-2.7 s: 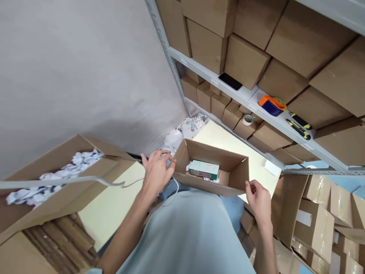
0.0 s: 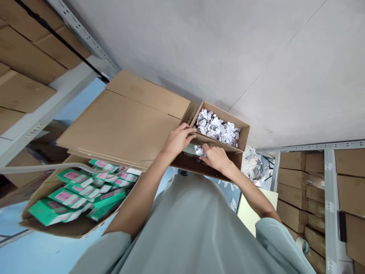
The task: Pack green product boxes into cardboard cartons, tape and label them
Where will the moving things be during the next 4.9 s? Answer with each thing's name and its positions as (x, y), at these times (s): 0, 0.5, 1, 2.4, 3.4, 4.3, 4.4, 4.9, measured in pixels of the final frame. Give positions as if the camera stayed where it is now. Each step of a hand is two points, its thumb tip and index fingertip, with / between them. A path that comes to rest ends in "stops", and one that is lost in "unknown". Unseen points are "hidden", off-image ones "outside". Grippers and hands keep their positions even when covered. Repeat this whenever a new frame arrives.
long cardboard carton: (206, 158) (205, 158) (206, 158) (206, 162) outside outside outside outside
crumpled paper wad: (199, 151) (217, 204) stops
crumpled paper wad: hidden hidden (198, 126) (270, 257) stops
left hand: (194, 135)/(197, 132) (193, 136)/(195, 134) (193, 137)/(195, 135) (169, 157)/(168, 158) (276, 228)/(271, 224) (302, 247)/(299, 238) (300, 245)/(297, 237) (297, 245)/(292, 238)
right hand: (201, 158)/(203, 150) (215, 132)/(217, 128) (203, 131)/(200, 125) (239, 179)/(237, 183) outside outside outside outside

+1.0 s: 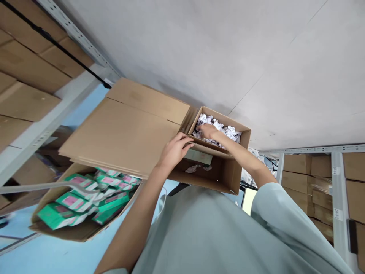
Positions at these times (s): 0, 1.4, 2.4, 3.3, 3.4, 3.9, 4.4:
long cardboard carton: (205, 167) (204, 175) outside outside outside outside outside
crumpled paper wad: (199, 129) (275, 266) stops
left hand: (192, 144)/(194, 141) (167, 166)/(166, 167) (280, 240)/(274, 235) (309, 259)/(305, 249) (307, 257)/(303, 248) (304, 257)/(298, 249) (301, 257)/(296, 249)
right hand: (203, 136)/(200, 131) (240, 188)/(238, 192) outside outside outside outside outside

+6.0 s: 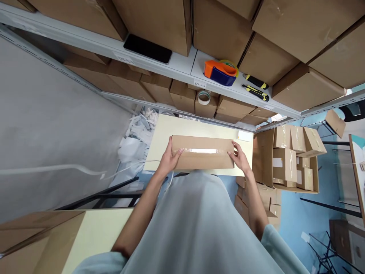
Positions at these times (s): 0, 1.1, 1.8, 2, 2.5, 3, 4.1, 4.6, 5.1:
orange and blue tape dispenser: (221, 72) (221, 72) (221, 72) (214, 69) (215, 69) (216, 83) (204, 154) (206, 162) (210, 169)
left hand: (182, 148)/(173, 136) (185, 145)/(177, 130) (201, 108)/(199, 89) (211, 97)/(209, 74) (211, 115)/(207, 95) (199, 124)/(198, 111) (173, 166)/(173, 151) (171, 169)/(178, 167) (175, 179)/(185, 182)
right hand: (228, 152)/(229, 145) (226, 153)/(235, 143) (225, 104)/(228, 87) (221, 81)/(223, 68) (222, 80)/(221, 68) (216, 97)/(218, 89) (191, 169)/(197, 158) (201, 176)/(201, 174) (208, 180)/(209, 181)

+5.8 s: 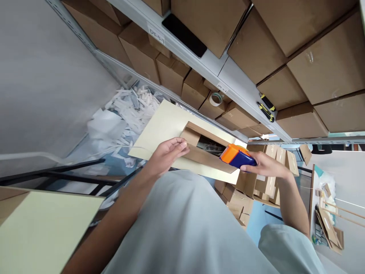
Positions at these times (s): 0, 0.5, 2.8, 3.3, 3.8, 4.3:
long cardboard carton: (206, 148) (206, 147) (200, 150) (199, 150) (191, 147) hidden
orange and blue tape dispenser: (238, 157) (226, 146) (210, 151) (229, 158) (263, 174) (250, 170)
left hand: (190, 143)/(187, 146) (182, 134)/(182, 140) (182, 137)/(179, 133) (186, 138)/(184, 137) (183, 138)/(181, 138) unknown
right hand: (239, 169)/(245, 167) (229, 153)/(233, 157) (205, 158)/(212, 161) (226, 166)/(230, 168) (265, 180)/(267, 185) (248, 176)/(252, 177)

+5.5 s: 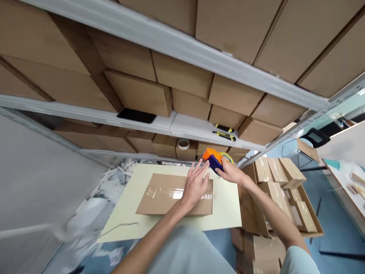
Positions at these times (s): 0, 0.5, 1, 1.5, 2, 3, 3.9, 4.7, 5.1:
long cardboard carton: (176, 195) (176, 195) (176, 195) (181, 195) (178, 202) (182, 200) (181, 198) (182, 186) (179, 196)
orange and blue tape dispenser: (216, 159) (194, 125) (196, 128) stops
left hand: (207, 173)/(211, 162) (195, 151)/(196, 138) (178, 177)/(176, 162) (173, 196)/(160, 182) (165, 194)/(151, 182) (173, 180)/(162, 169) (154, 200)/(151, 190) (152, 201)/(149, 188) (147, 217)/(145, 209)
right hand: (216, 169)/(218, 164) (194, 131)/(195, 129) (206, 144)/(208, 135) (206, 197)/(214, 184) (214, 190)/(213, 185) (206, 180)/(215, 173) (210, 201)/(215, 193) (207, 193)/(213, 183) (209, 216)/(212, 209)

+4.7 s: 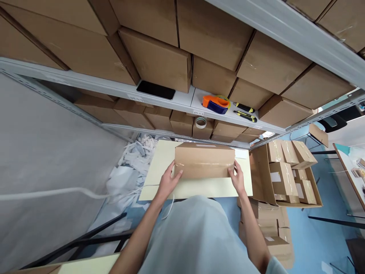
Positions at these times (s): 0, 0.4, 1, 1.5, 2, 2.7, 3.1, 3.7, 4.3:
long cardboard carton: (205, 161) (202, 169) (203, 165) (201, 169) stops
white label sheet: (241, 154) (241, 154) (241, 154) (241, 154) (241, 154) (241, 154) (240, 153) (245, 151) (252, 153)
left hand: (181, 171)/(176, 161) (179, 183)/(175, 177) (178, 183)/(178, 181) (175, 188)/(178, 182) (194, 177)/(195, 167) (238, 172)/(236, 167) (239, 176)/(236, 172) (241, 164)/(240, 160) (242, 157)/(244, 153)
right hand: (230, 167)/(232, 160) (229, 186)/(231, 180) (226, 184)/(228, 183) (220, 190)/(221, 190) (236, 191)/(237, 188) (237, 157)/(235, 154) (235, 157)/(233, 156) (250, 151)/(247, 152) (260, 156)/(257, 157)

